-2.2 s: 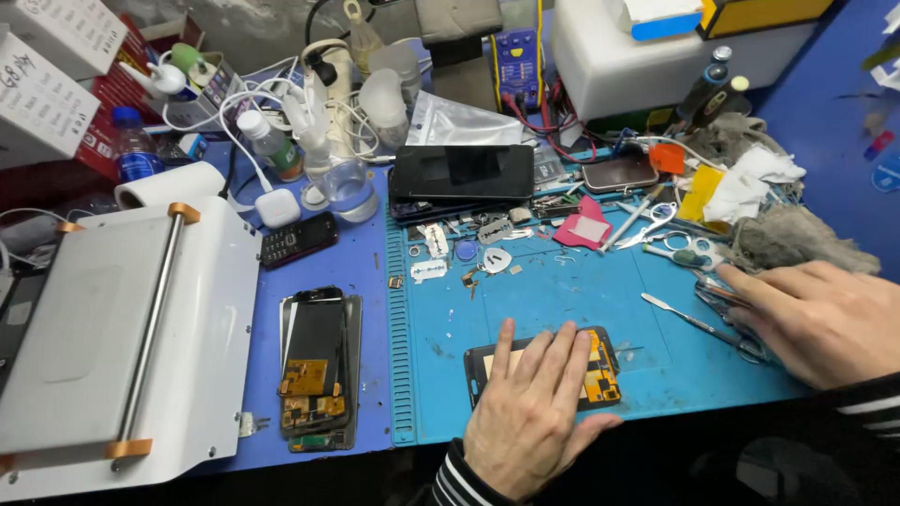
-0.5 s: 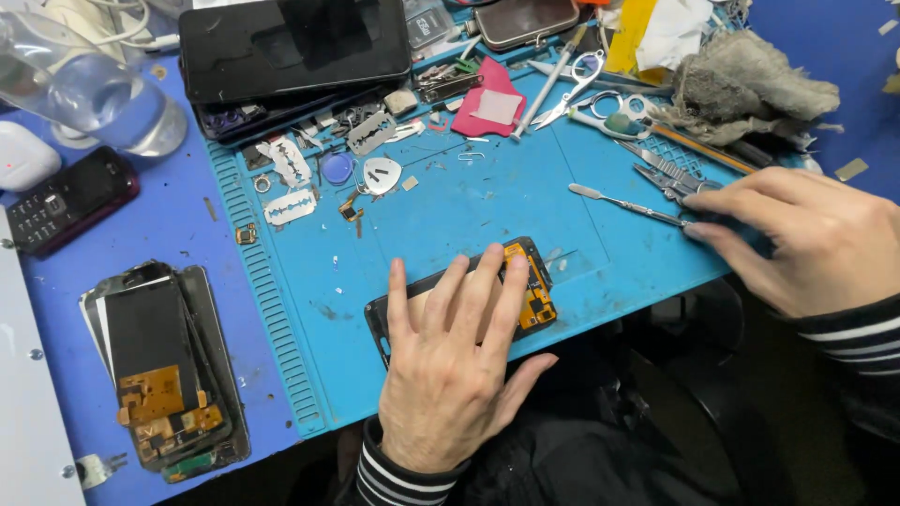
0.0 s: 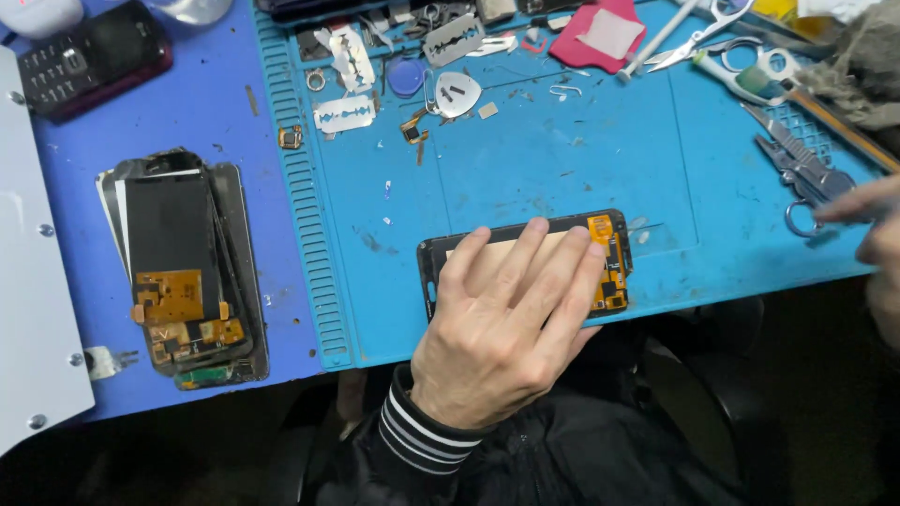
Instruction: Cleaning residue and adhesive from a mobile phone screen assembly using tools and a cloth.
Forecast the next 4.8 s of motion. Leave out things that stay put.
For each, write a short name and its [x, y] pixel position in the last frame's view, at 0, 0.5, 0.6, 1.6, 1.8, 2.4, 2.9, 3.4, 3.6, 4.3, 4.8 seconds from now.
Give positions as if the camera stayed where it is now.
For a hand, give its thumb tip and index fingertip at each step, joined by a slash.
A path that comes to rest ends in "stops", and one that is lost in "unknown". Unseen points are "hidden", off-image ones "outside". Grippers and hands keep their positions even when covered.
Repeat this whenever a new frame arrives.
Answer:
thin metal scraper tool: [767, 196] [768, 219] [763, 219] [722, 266] [729, 270] [722, 263] [723, 262] [721, 262] [719, 259] [714, 249] [718, 250]
left hand: [607, 311]/[598, 248] [592, 283]/[593, 238] [615, 331]/[574, 210] [573, 252]/[573, 234] [574, 250]/[574, 241] [577, 252]/[576, 241] stops
right hand: [851, 231]/[826, 212] [727, 204]/[737, 211] [708, 200]/[735, 219] [664, 228]/[682, 259] [669, 225]/[657, 251] [660, 222]/[655, 243] [658, 226]/[655, 243] [659, 228]/[661, 260] [653, 226]/[653, 246] [649, 222]/[671, 246] [654, 222]/[670, 247]

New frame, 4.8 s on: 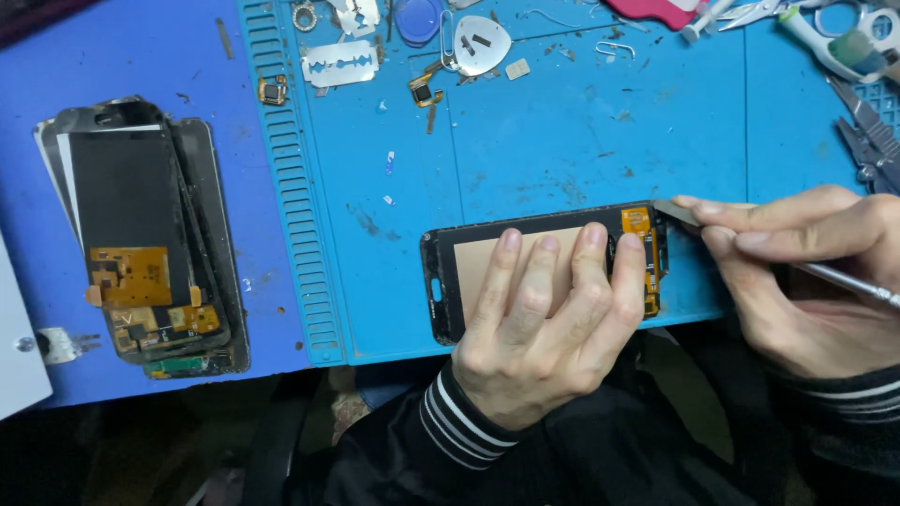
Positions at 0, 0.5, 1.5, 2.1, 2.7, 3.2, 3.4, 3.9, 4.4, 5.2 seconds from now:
thin metal scraper tool: [790, 261] [792, 259] [795, 269] [797, 267] [803, 279] [799, 271] [809, 273] [799, 288] [793, 276] [840, 226]
right hand: [717, 221]/[732, 254] [715, 219]/[725, 254] [717, 216]/[719, 255] [719, 223]/[735, 263] [728, 223]/[723, 249] [724, 220]/[725, 260] [730, 220]/[717, 241] [721, 227]/[710, 248] [717, 223]/[714, 268] [763, 199]/[766, 208]

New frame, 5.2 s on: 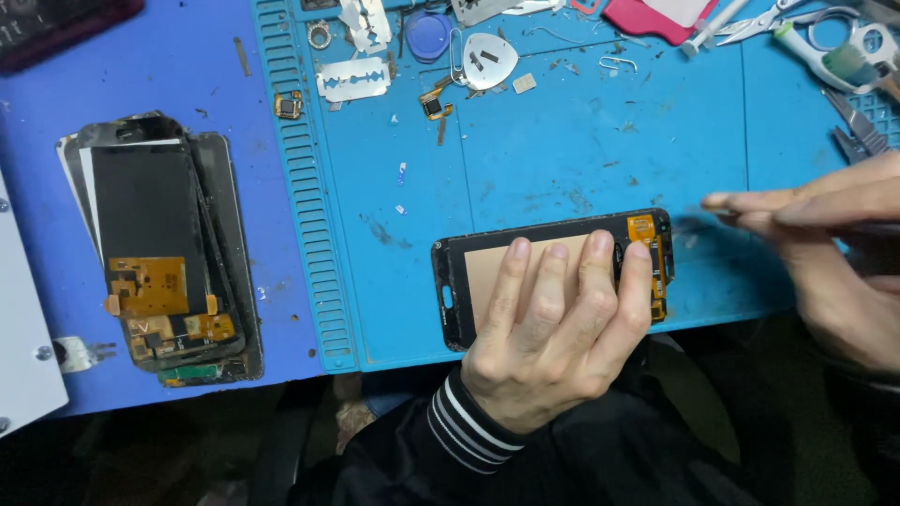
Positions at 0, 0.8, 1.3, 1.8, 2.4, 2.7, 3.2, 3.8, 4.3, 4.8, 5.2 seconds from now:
thin metal scraper tool: [830, 225] [797, 229] [797, 221] [799, 218] [814, 210] [798, 230] [797, 213] [780, 212] [781, 209] [773, 204] [751, 203]
right hand: [755, 200]/[758, 208] [724, 211]/[701, 216] [722, 215]/[691, 212] [727, 216]/[696, 207] [765, 205]/[728, 203] [721, 222]/[701, 215] [727, 216]/[694, 210] [717, 211]/[705, 218] [717, 210]/[694, 214] [703, 203]/[685, 210] [683, 209]/[694, 208]

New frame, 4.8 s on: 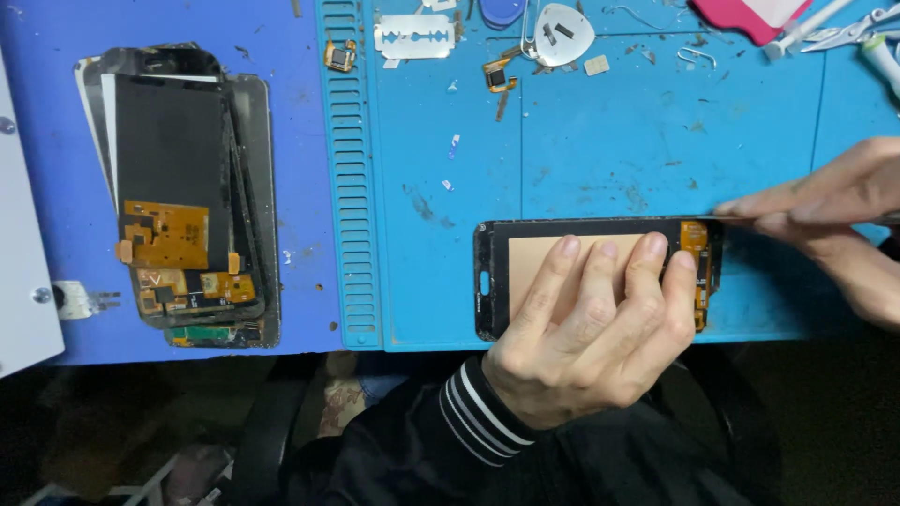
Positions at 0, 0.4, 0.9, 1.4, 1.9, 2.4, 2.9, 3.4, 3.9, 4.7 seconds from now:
thin metal scraper tool: [832, 221] [805, 217] [844, 232] [803, 222] [813, 225] [831, 220] [832, 220] [812, 216] [781, 215] [764, 214]
right hand: [755, 213]/[732, 218] [729, 217]/[741, 217] [770, 221]/[738, 220] [726, 210]/[718, 238] [728, 216]/[723, 242] [732, 222]/[710, 228] [739, 219]/[724, 230] [731, 217]/[727, 215] [712, 226]/[738, 223] [691, 222]/[701, 220]

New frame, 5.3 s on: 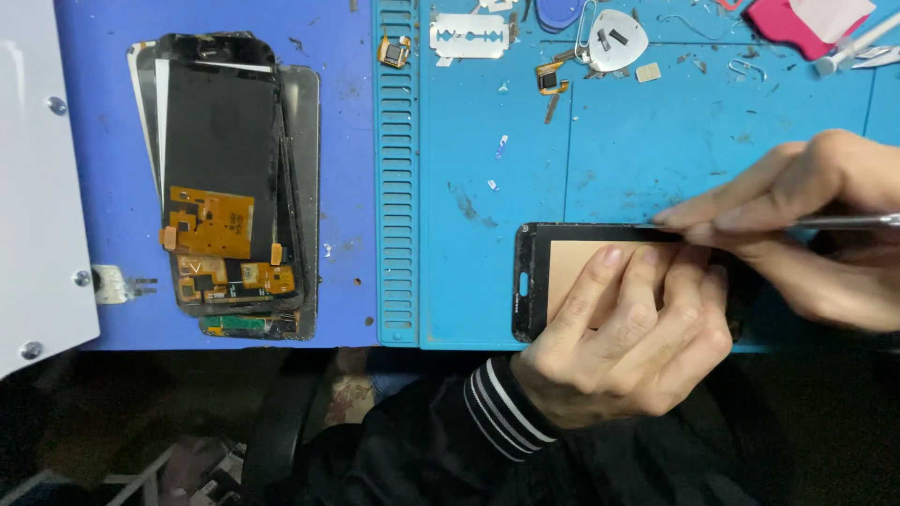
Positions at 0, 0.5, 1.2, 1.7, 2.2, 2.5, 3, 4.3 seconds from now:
thin metal scraper tool: [787, 222] [772, 225] [810, 225] [852, 227] [829, 234] [863, 242] [862, 237] [883, 212]
phone screen assembly with copper-colored backing: [636, 284] [647, 283] [645, 286] [660, 280] [703, 286] [710, 293] [702, 285] [709, 287]
left hand: [715, 297]/[709, 268] [719, 312]/[708, 285] [721, 292]/[712, 270] [764, 332]/[785, 288] [780, 336]/[789, 312] [776, 341]/[766, 327] [711, 344]/[718, 306] [716, 331]/[716, 318]
right hand: [696, 237]/[738, 234] [685, 228]/[728, 228] [708, 222]/[679, 227] [802, 235]/[764, 228] [760, 238]/[759, 245] [791, 235]/[762, 234] [797, 246]/[775, 236] [864, 213]/[825, 190]

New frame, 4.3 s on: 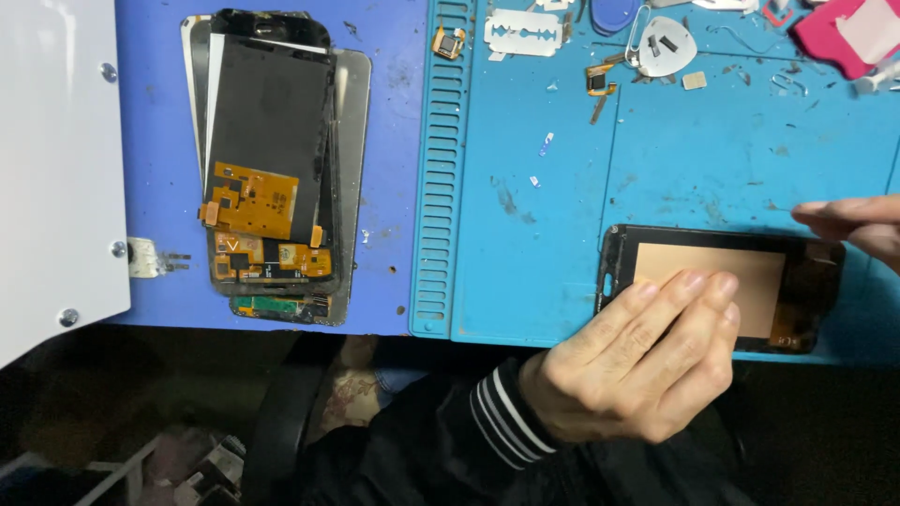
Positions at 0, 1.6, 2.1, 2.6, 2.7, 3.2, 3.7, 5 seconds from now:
thin metal scraper tool: [879, 226] [762, 255] [823, 271] [862, 280] [869, 282] [772, 344] [770, 325] [769, 338]
phone screen assembly with copper-colored backing: [721, 288] [709, 289] [707, 296] [723, 294] [721, 288] [756, 285] stops
left hand: [728, 331]/[727, 320] [713, 336]/[707, 331] [716, 332]/[717, 327] [714, 375]/[720, 357] [704, 382]/[715, 358] [667, 394]/[704, 343] [666, 390]/[698, 348] [665, 398]/[700, 352]
right hand: [860, 227]/[823, 203] [710, 248]/[671, 250] unknown

